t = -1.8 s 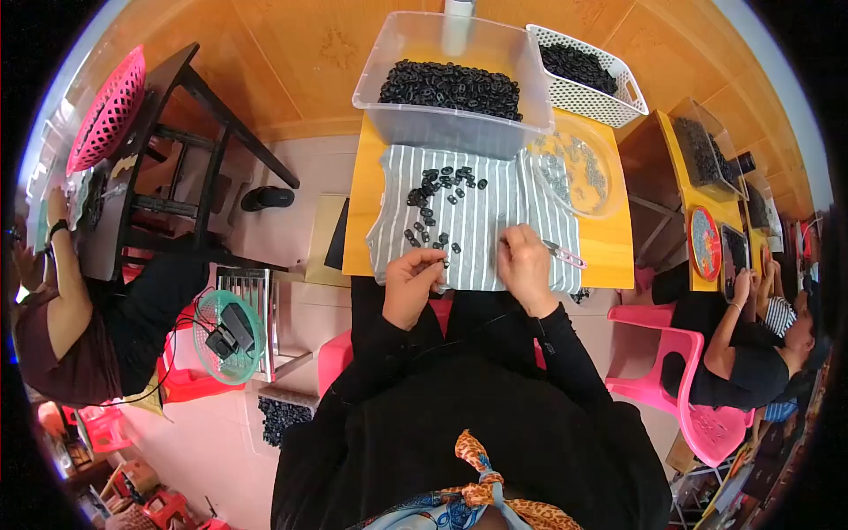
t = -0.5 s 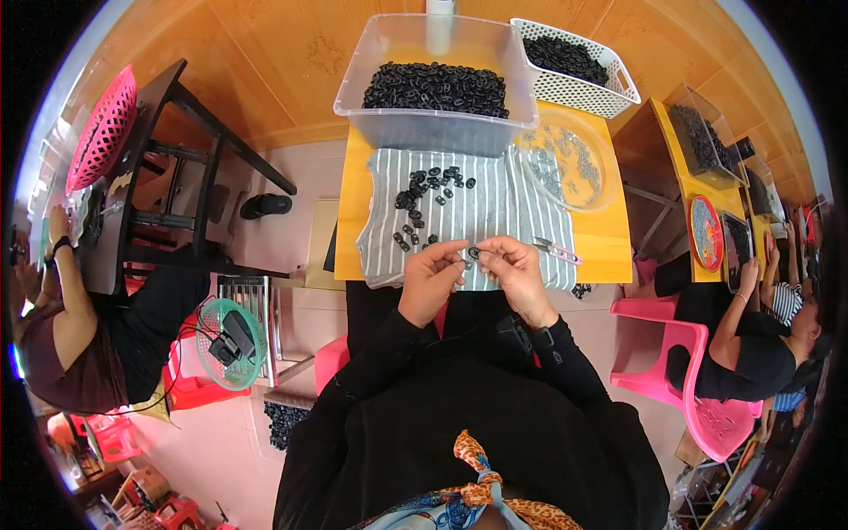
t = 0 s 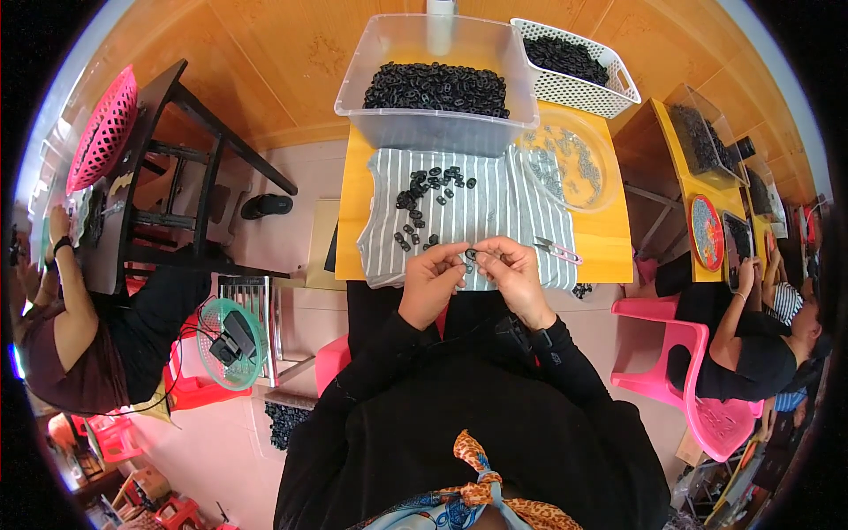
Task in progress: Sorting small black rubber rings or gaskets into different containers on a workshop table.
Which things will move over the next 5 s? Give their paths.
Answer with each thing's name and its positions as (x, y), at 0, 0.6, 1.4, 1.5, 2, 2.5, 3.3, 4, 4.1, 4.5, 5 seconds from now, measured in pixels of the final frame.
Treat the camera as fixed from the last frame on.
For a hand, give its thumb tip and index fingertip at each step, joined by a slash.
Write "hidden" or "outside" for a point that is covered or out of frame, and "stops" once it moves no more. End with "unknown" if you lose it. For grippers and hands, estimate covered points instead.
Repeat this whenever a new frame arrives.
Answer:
left hand: (463, 269)/(468, 247) (462, 266)/(467, 252) (467, 272)/(472, 257) (468, 273)/(472, 259) (469, 272)/(472, 258) (451, 269)/(453, 256) (424, 276)/(427, 266) (337, 251)/(336, 234) (363, 256)/(365, 241) (409, 255)/(410, 243) (416, 260)/(419, 250)
right hand: (480, 256)/(475, 252) (477, 262)/(473, 259) (481, 274)/(475, 258) (483, 275)/(477, 259) (485, 271)/(477, 258) (599, 84)/(595, 73) (454, 246)/(454, 244) (423, 215)/(422, 212) (426, 216)/(423, 210) (452, 217)/(445, 211) (482, 243)/(476, 246)

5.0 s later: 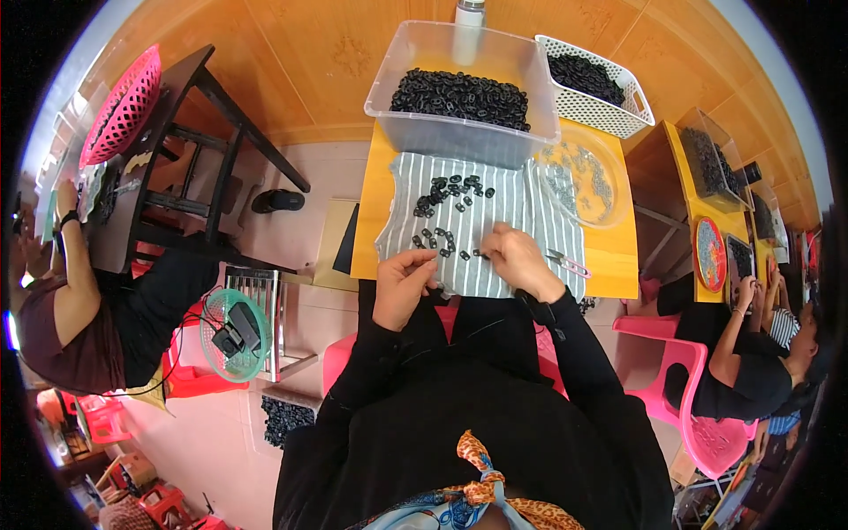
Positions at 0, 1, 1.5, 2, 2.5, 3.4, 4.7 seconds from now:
black oval plastic ring: (477, 253) (486, 259) stops
left hand: (433, 263)/(436, 253) (462, 275)/(472, 271) (459, 278)/(466, 270) (460, 274)/(466, 266) (464, 268)/(470, 257) (474, 245)/(478, 243) (478, 269)/(483, 257)
right hand: (497, 251)/(491, 254) (482, 281)/(479, 275) (515, 229)/(513, 228) (515, 241)/(514, 241) (513, 242)/(506, 234) (517, 256)/(511, 249) (492, 263)/(486, 254)

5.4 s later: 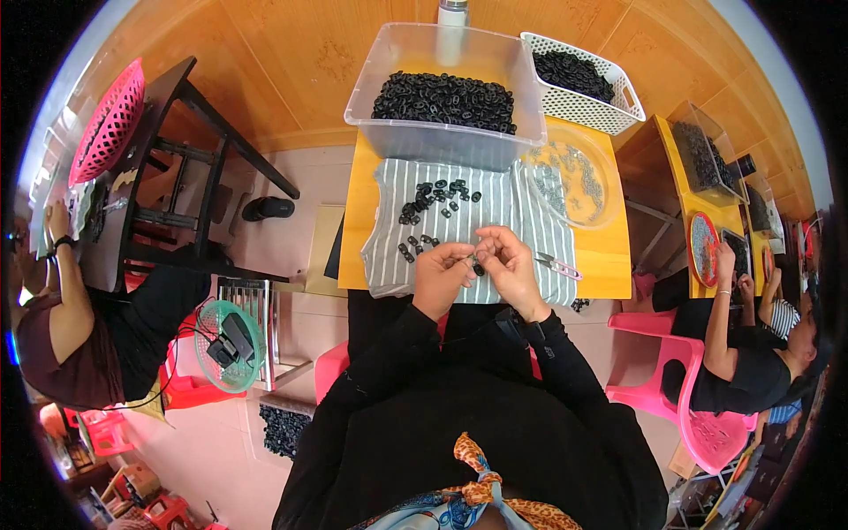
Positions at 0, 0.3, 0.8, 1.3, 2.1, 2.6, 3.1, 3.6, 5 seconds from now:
left hand: (471, 261)/(473, 250) (472, 260)/(474, 249) (469, 258)/(472, 246) (463, 260)/(466, 249) (477, 269)/(479, 255) (476, 267)/(477, 255) (475, 268)/(477, 255) (473, 268)/(473, 253) (449, 279)/(455, 270)
right hand: (482, 253)/(479, 235) (481, 251)/(480, 236) (489, 242)/(488, 230) (497, 238)/(499, 233) unknown

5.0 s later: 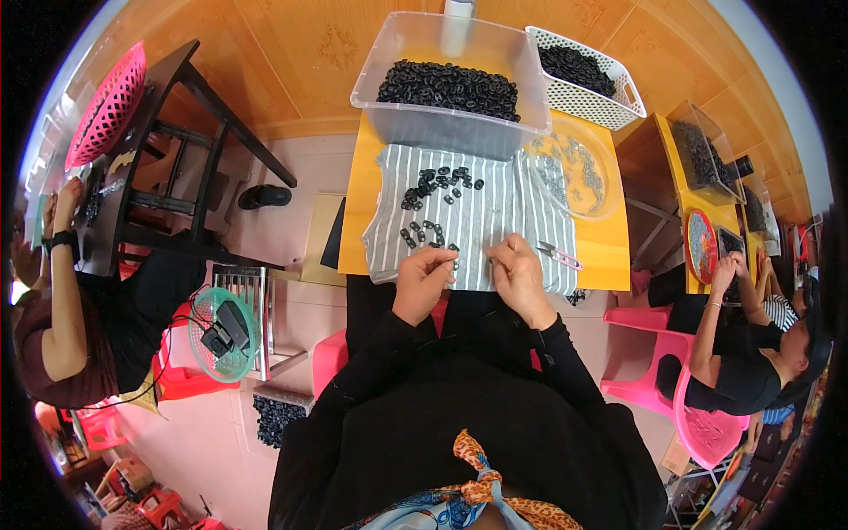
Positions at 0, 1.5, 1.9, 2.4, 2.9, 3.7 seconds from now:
left hand: (451, 266)/(457, 256) (464, 273)/(470, 253) (463, 268)/(468, 252) (470, 275)/(475, 259) (473, 277)/(478, 262) (423, 275)/(426, 261)
right hand: (499, 263)/(491, 254) (478, 262)/(475, 255) (475, 270)/(472, 256) (484, 276)/(480, 259) (493, 274)/(487, 266) (641, 403)/(632, 406)

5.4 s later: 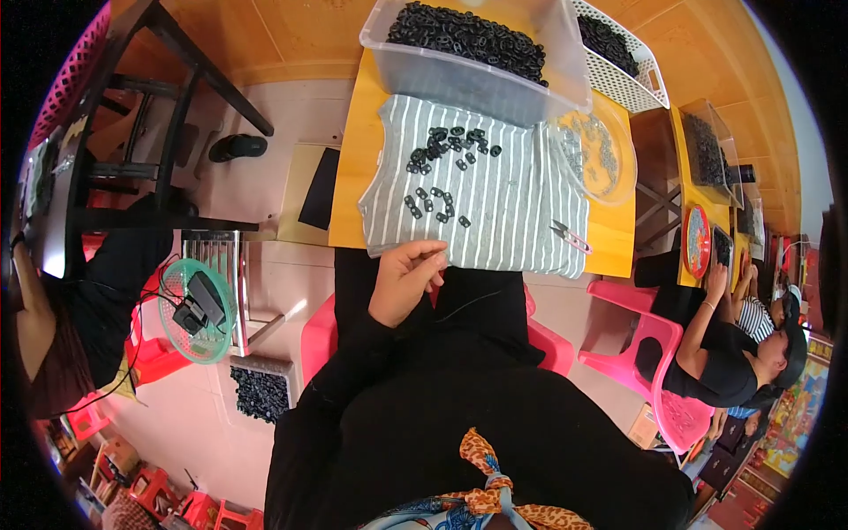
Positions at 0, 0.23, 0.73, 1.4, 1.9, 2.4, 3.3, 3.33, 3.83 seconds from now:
left hand: (441, 256)/(446, 244) (443, 258)/(449, 248) (439, 263)/(445, 253) (462, 236)/(464, 228) (421, 262)/(425, 251) (409, 271)/(413, 259) (444, 252)/(447, 245) (444, 250)/(446, 243) (454, 249)/(456, 239)
right hand: (677, 408)/(670, 409) (686, 424)/(680, 425) (698, 417)/(693, 417) (526, 366)/(523, 366) (561, 400)/(560, 390) (565, 353)/(563, 348) (485, 231)/(484, 223) (480, 229)/(477, 220) (475, 224)/(480, 223)

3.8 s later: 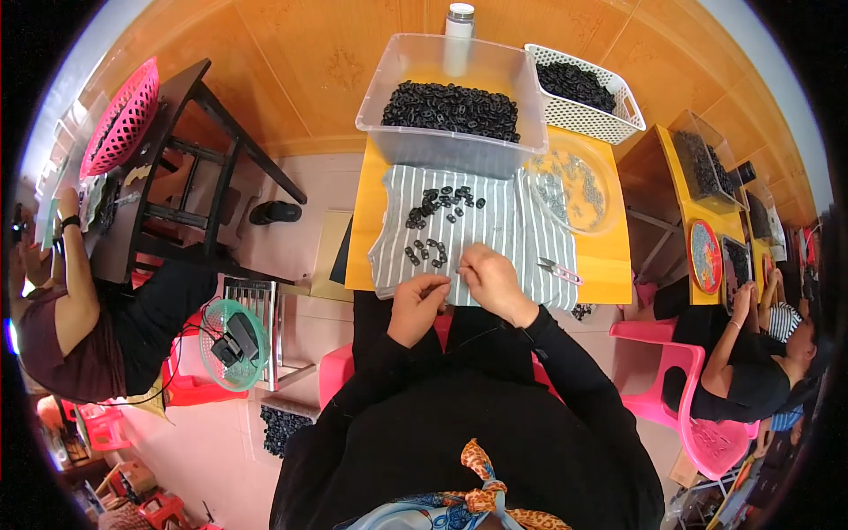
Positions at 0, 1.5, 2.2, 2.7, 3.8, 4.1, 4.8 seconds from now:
black oval plastic ring: (460, 270) (481, 282) (474, 289) (474, 290) (479, 256) (474, 255) (475, 273)
left hand: (448, 290)/(451, 282) (472, 284)/(475, 281) (467, 289)/(470, 293) (466, 286)/(469, 292) (476, 264)/(478, 259) (467, 258)/(472, 255) (469, 272)/(472, 276)
right hand: (465, 267)/(469, 265) (487, 270)/(482, 273) (480, 278)/(476, 283) (477, 278)/(476, 283) (485, 265)/(484, 262) (481, 272)/(477, 266) (486, 268)/(485, 267)

